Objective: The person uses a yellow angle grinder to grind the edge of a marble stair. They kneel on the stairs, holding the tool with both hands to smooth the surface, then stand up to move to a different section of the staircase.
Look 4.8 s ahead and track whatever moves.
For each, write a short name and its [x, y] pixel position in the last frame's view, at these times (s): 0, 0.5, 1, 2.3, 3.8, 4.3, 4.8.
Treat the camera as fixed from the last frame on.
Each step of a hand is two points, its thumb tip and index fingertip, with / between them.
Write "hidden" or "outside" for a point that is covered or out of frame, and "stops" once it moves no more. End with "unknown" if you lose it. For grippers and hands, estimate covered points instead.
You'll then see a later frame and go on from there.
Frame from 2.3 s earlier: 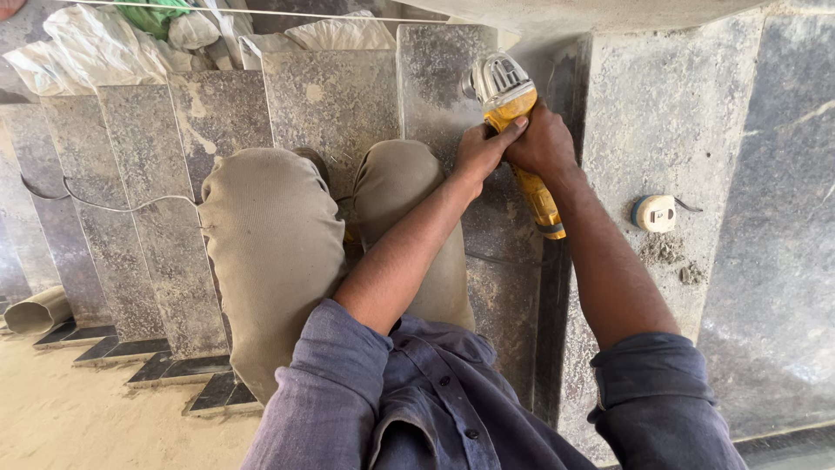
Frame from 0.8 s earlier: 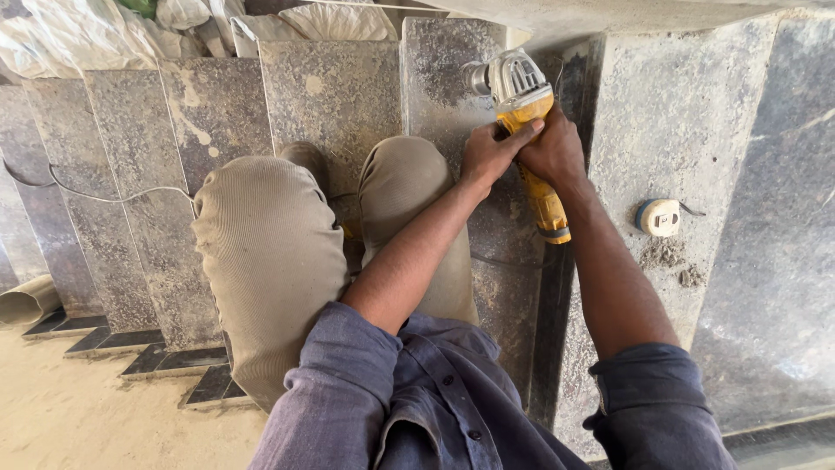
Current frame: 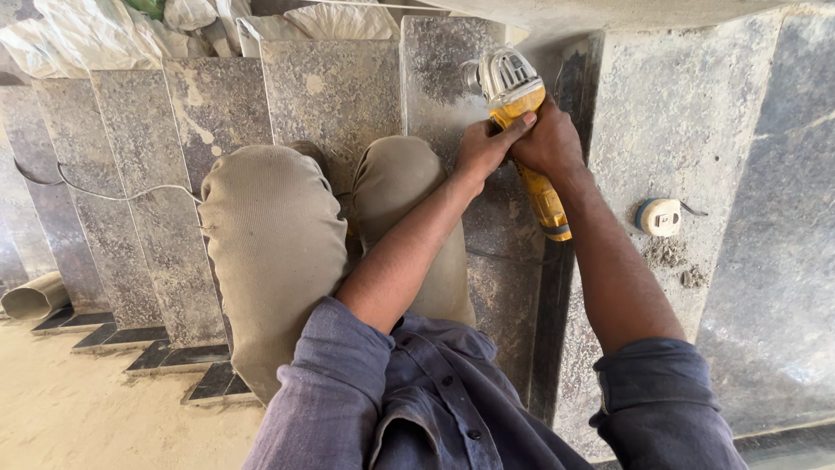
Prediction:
yellow angle grinder: [527, 141] [527, 140] [522, 141] [707, 209] [737, 218] [737, 231] [729, 274]
small yellow plastic piece: [349, 224] [349, 224] [349, 224] [349, 224] [375, 233] [522, 263] hidden
grey power cord: [167, 187] [167, 187] [167, 187] [516, 220] [701, 413] stops
left hand: [529, 121]/[520, 132] [533, 126]/[519, 132] [526, 119]/[513, 135] [479, 183]/[467, 171] [388, 245]/[377, 230] [585, 339]/[593, 269] unknown
right hand: [504, 132]/[535, 106] [507, 135]/[535, 106] [500, 133]/[526, 107] [765, 218]/[747, 181] [779, 234]/[769, 190] [773, 251]/[766, 206] [791, 264]/[752, 231]

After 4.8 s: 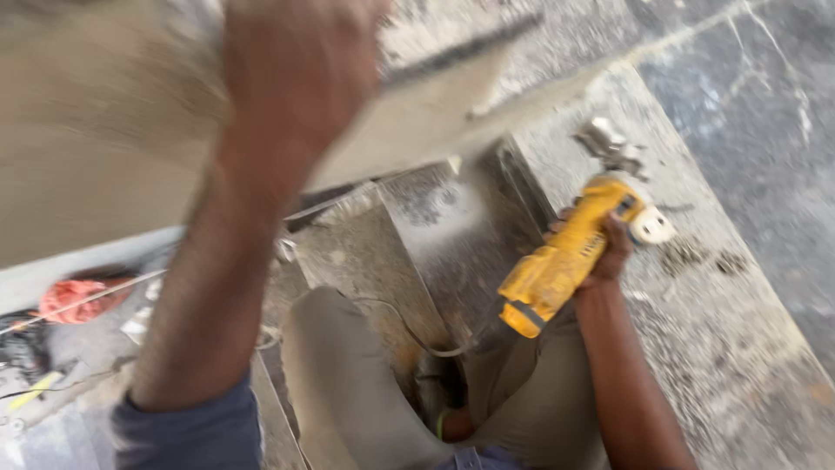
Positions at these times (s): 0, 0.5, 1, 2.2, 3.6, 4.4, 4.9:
yellow angle grinder: [578, 244] [512, 235] [489, 214] [498, 203] stops
right hand: [611, 216]/[581, 203] [504, 220]/[512, 208] [474, 211]/[489, 193] [482, 209]/[497, 179] [492, 223]/[511, 173] stops

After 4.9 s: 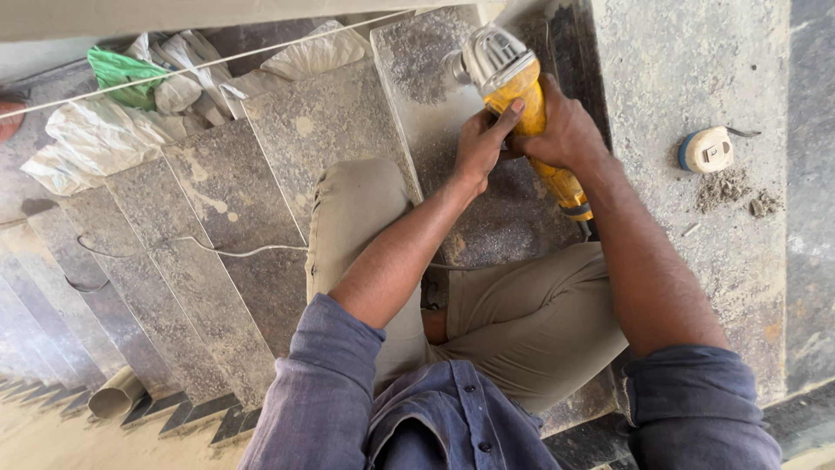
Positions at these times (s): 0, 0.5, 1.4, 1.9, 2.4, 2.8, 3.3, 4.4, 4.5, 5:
right hand: [514, 146]/[544, 77] [513, 149]/[551, 76] [514, 148]/[540, 83] [514, 149]/[541, 82] [511, 151]/[536, 88] [516, 149]/[535, 92] [514, 151]/[546, 84] [518, 146]/[540, 85] [515, 147]/[535, 87] [510, 149]/[546, 79]

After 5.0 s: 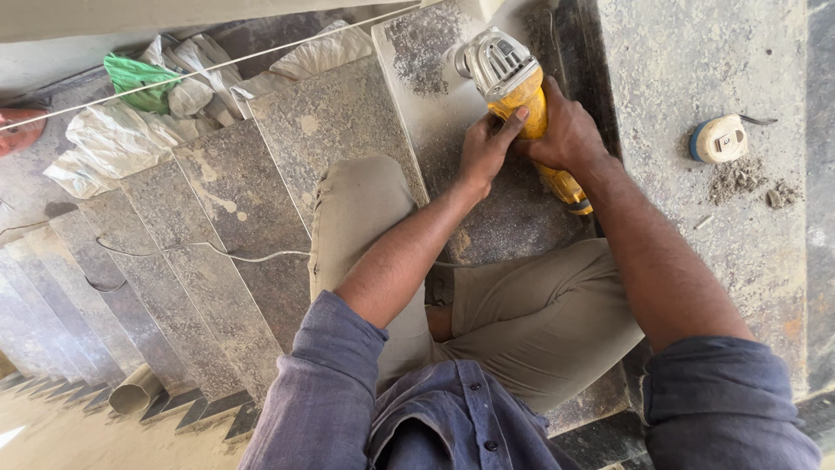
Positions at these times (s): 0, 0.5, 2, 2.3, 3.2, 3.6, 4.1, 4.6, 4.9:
left hand: [522, 117]/[520, 116] [525, 112]/[523, 113] [521, 102]/[512, 109] [516, 100]/[517, 105] [528, 105]/[521, 116] [528, 90]/[523, 116] [509, 102]/[500, 113] [521, 112]/[512, 133] [529, 102]/[518, 122]
right hand: [517, 147]/[552, 76] [514, 125]/[539, 78] [497, 99]/[531, 95] [496, 98]/[530, 97] [500, 110]/[531, 95] [508, 97]/[530, 99] [501, 105]/[530, 106] [498, 115]/[523, 111] [503, 108]/[522, 103]

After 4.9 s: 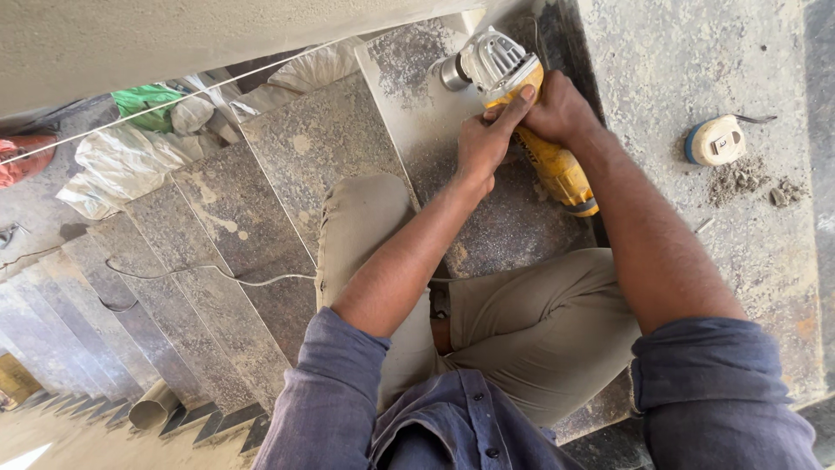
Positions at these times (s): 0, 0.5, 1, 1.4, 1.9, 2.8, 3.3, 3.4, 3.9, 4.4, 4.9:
yellow angle grinder: [532, 120] [525, 117] [515, 121] [526, 132] [526, 124] [530, 134] [528, 126] [523, 128] [518, 128] [530, 130] [518, 124]
left hand: [528, 98]/[520, 119] [510, 91]/[500, 110] [506, 113]/[502, 116] [519, 112]/[514, 133] [507, 96]/[504, 109] [528, 115]/[520, 138] [511, 99]/[510, 121] [506, 102]/[502, 110] [512, 117]/[510, 131] [518, 105]/[513, 137] [500, 102]/[506, 114]
right hand: [504, 106]/[524, 99] [498, 98]/[525, 97] [487, 120]/[521, 105] [501, 119]/[519, 114] [496, 106]/[522, 106] [502, 125]/[523, 115] [502, 108]/[522, 109] [499, 108]/[517, 109] [499, 122]/[523, 118] [504, 113]/[523, 112] [498, 113]/[525, 114]

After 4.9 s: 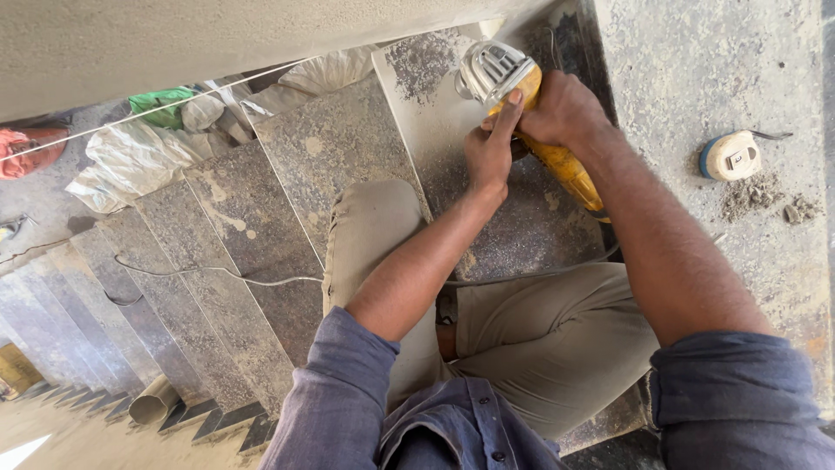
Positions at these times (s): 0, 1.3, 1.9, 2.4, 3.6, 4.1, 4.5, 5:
yellow angle grinder: [530, 125] [530, 121] [577, 174] [612, 184] [616, 182] [585, 182] [580, 186] [557, 193]
left hand: [513, 103]/[518, 114] [514, 105]/[520, 122] [557, 154]/[556, 150] [604, 163]/[603, 178] [621, 162]/[622, 162] [598, 175]/[596, 171] [590, 177]/[588, 187] [561, 186]/[565, 192]
right hand: [510, 113]/[538, 115] [515, 112]/[542, 111] [557, 153]/[581, 142] [581, 166]/[595, 153] [590, 159]/[628, 164] [589, 173]/[623, 149] [565, 184]/[611, 135] [545, 193]/[578, 127]

